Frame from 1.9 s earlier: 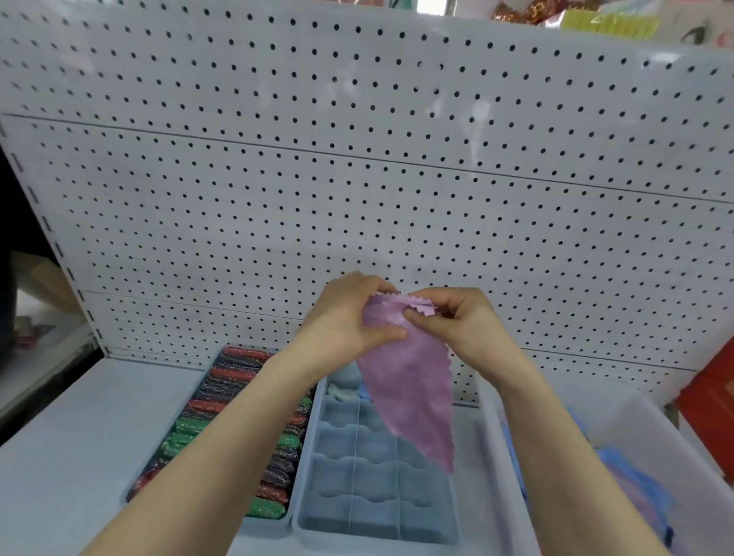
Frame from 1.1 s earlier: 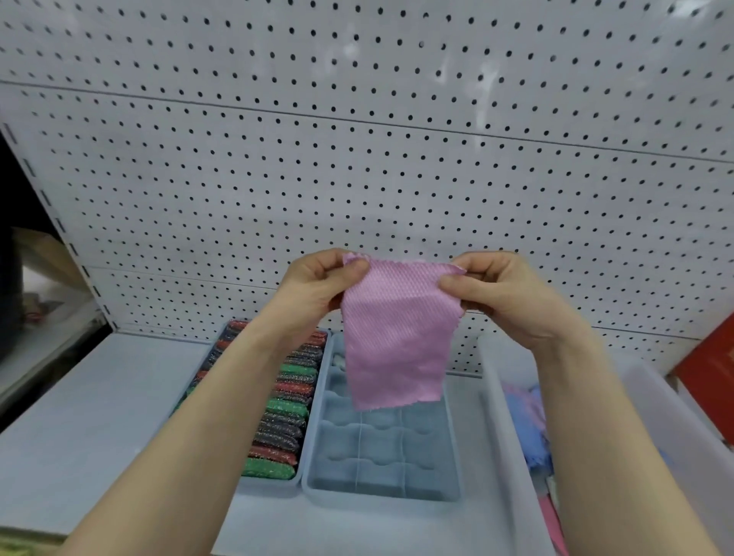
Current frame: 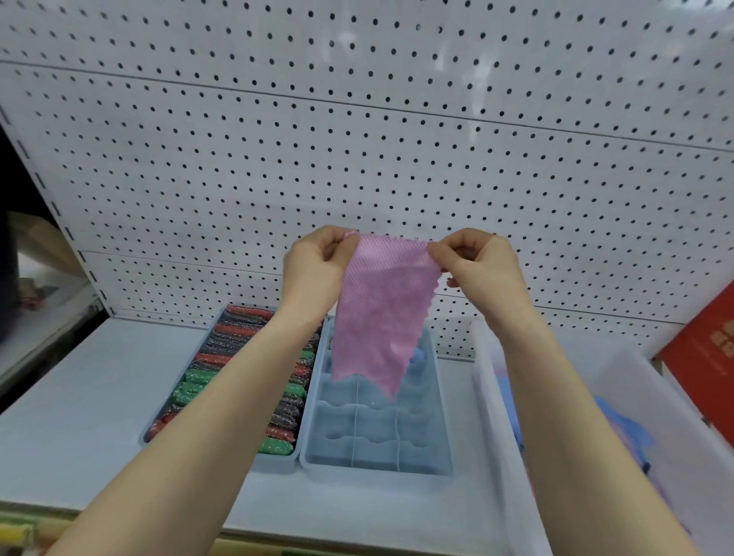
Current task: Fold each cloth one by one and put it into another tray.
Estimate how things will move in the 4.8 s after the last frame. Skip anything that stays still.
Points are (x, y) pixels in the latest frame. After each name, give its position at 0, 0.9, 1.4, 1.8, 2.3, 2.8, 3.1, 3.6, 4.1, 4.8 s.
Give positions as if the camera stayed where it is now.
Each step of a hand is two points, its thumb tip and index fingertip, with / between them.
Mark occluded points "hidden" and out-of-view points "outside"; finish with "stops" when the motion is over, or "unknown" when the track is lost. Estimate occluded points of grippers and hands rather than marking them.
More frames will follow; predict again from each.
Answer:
pink cloth: (384, 310) (379, 317) (398, 305) (400, 303) (394, 282) (412, 291) (402, 302) (400, 314) (403, 279) (389, 313)
left hand: (352, 236)/(361, 241) (375, 258)/(375, 257) (371, 240)/(364, 265) (372, 255)/(371, 254) (393, 229)/(388, 242) (397, 284)/(402, 253) (393, 288)/(392, 274) (374, 280)/(394, 271) (388, 274)/(391, 264) (382, 292)/(382, 288)
right hand: (432, 243)/(433, 257) (405, 278)/(417, 282) (415, 248)/(430, 267) (427, 257)/(429, 260) (398, 235)/(402, 247) (418, 244)/(420, 230) (427, 235)/(412, 255) (429, 290)/(412, 280) (415, 273)/(406, 263) (396, 283)/(397, 292)

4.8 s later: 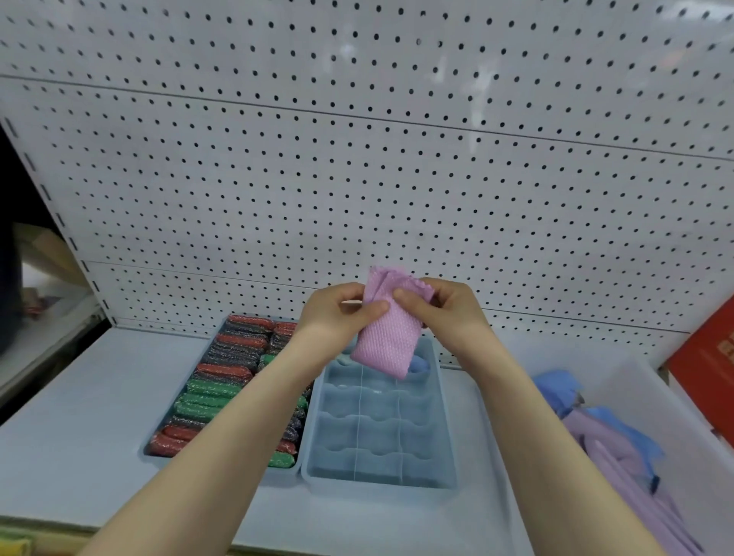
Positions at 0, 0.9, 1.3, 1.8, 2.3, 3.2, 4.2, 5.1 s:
pink cloth: (391, 323) (376, 338) (383, 330) (383, 364) (370, 377) (344, 365) (330, 372) (340, 377)
left hand: (384, 302)/(384, 298) (365, 302)/(371, 319) (373, 309)/(378, 299) (372, 332)/(377, 338) (351, 366)/(362, 348) (323, 385)/(327, 366) (315, 384)/(316, 360) (507, 373)/(510, 350)
right hand: (399, 293)/(399, 302) (393, 304)/(397, 298) (391, 303)/(391, 298) (401, 343)/(384, 343) (381, 375)/(369, 355) (355, 372)/(352, 365) (335, 373)/(335, 367) (566, 362)/(569, 363)

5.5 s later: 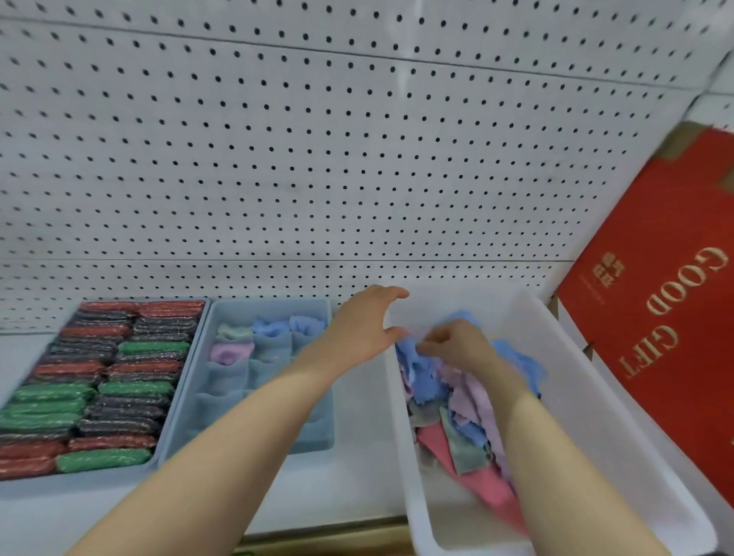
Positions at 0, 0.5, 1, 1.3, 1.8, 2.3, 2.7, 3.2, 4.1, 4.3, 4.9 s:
blue cloth: (422, 369) (416, 308) (350, 266) (300, 266) (243, 275) (275, 264) (272, 256) (271, 277) (227, 258) (256, 277) (240, 295)
left hand: (404, 327)/(405, 291) (389, 253)/(398, 258) (332, 233)/(334, 203) (278, 213)/(284, 146) (250, 185)/(247, 176) (271, 291)/(276, 276) (265, 261)/(269, 257) (237, 249)/(253, 244) (220, 245)/(224, 245) (207, 231)/(249, 256) (225, 276)/(231, 259)
right hand: (423, 351)/(428, 358) (429, 261)/(412, 262) (353, 235)/(343, 229) (323, 191)/(306, 189) (265, 231)/(256, 203) (287, 209)/(289, 204) (276, 218)/(275, 222) (313, 249)/(273, 242) (255, 266)/(239, 249) (268, 249)/(267, 254) (267, 269)/(243, 256)

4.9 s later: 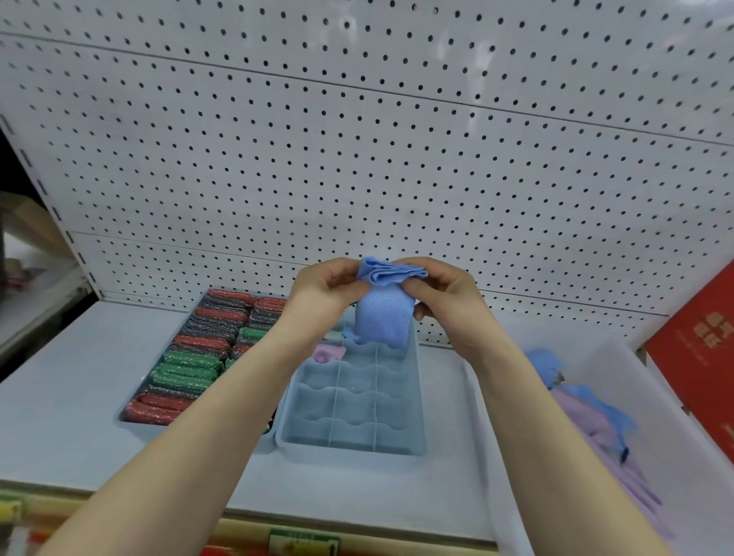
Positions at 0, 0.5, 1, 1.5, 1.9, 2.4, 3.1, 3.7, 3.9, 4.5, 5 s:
blue cloth: (385, 300) (363, 280) (373, 294) (353, 345) (374, 347) (352, 355) (358, 355) stops
pink cloth: (505, 380) (505, 380) (505, 380) (505, 380) (505, 380) (505, 380) (505, 380) (507, 362) (528, 347) (498, 298) (438, 304)
left hand: (367, 282)/(374, 268) (356, 297)/(362, 277) (356, 300)/(359, 275) (338, 346)/(343, 334) (326, 348)/(332, 338) (330, 352)/(340, 343) (359, 341)/(365, 332) (506, 337)/(507, 295) (539, 334)/(532, 303) (429, 228)/(428, 225) (436, 263)/(427, 244)
right hand: (404, 282)/(391, 267) (380, 298)/(380, 295) (384, 305)/(377, 281) (369, 336)/(359, 335) (391, 354)/(389, 347) (366, 352)/(360, 350) (433, 329)/(425, 321) (528, 343)/(528, 345) (552, 297)/(543, 296) (529, 275)/(539, 281) (435, 250)/(437, 257)

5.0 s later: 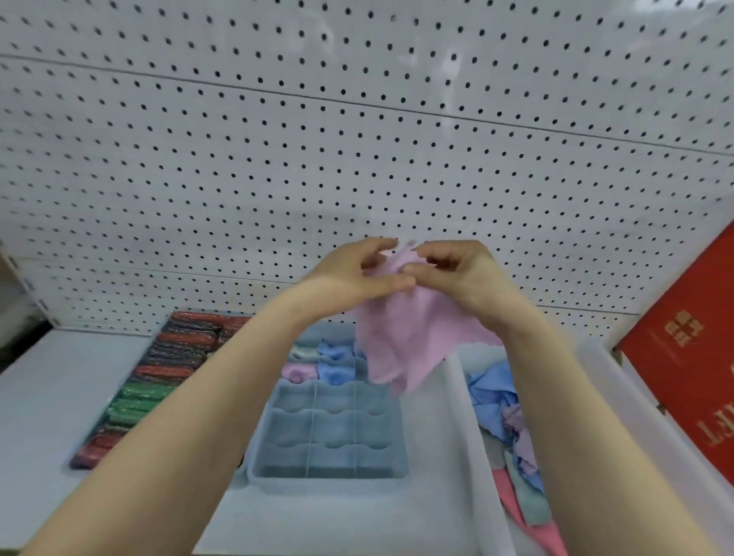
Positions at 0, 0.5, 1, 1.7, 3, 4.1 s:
pink cloth: (411, 323) (312, 308) (342, 305) (318, 370) (324, 324) (344, 281)
left hand: (408, 280)/(398, 259) (319, 234)/(318, 246) (270, 232)/(271, 230) (328, 273)/(339, 272) (327, 254)/(329, 252) (325, 249)/(334, 261)
right hand: (405, 267)/(408, 274) (403, 299)/(407, 290) (399, 283)/(407, 288) (338, 302)/(329, 294) (369, 289)/(369, 267) (363, 241)/(367, 256)

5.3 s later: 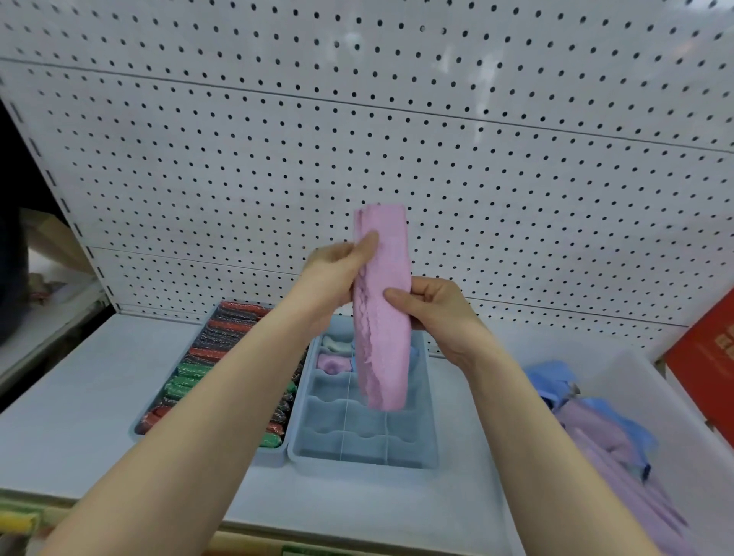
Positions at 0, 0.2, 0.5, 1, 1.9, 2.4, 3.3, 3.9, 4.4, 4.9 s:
pink cloth: (383, 307) (394, 339) (401, 320) (393, 279) (374, 273) (375, 296) (401, 344) (389, 359) (403, 357) (403, 357)
blue cloth: (549, 382) (549, 382) (549, 382) (549, 382) (549, 382) (549, 382) (549, 382) (549, 382) (549, 382) (533, 390)
left hand: (377, 241)/(379, 255) (382, 316)/(380, 301) (363, 297)/(379, 288) (359, 251)/(370, 238) (375, 294)/(364, 270) (382, 303)/(371, 282) (369, 361)/(375, 344) (371, 367)/(376, 357) (371, 362)/(379, 357) (477, 346)/(480, 328)
right hand: (388, 294)/(380, 291) (394, 308)/(385, 304) (412, 295)/(397, 292) (400, 269)/(394, 268) (394, 279)/(390, 288) (391, 292)/(405, 281) (413, 356)/(412, 351) (405, 387)/(399, 368) (420, 344)/(415, 340) (555, 354)/(547, 351)

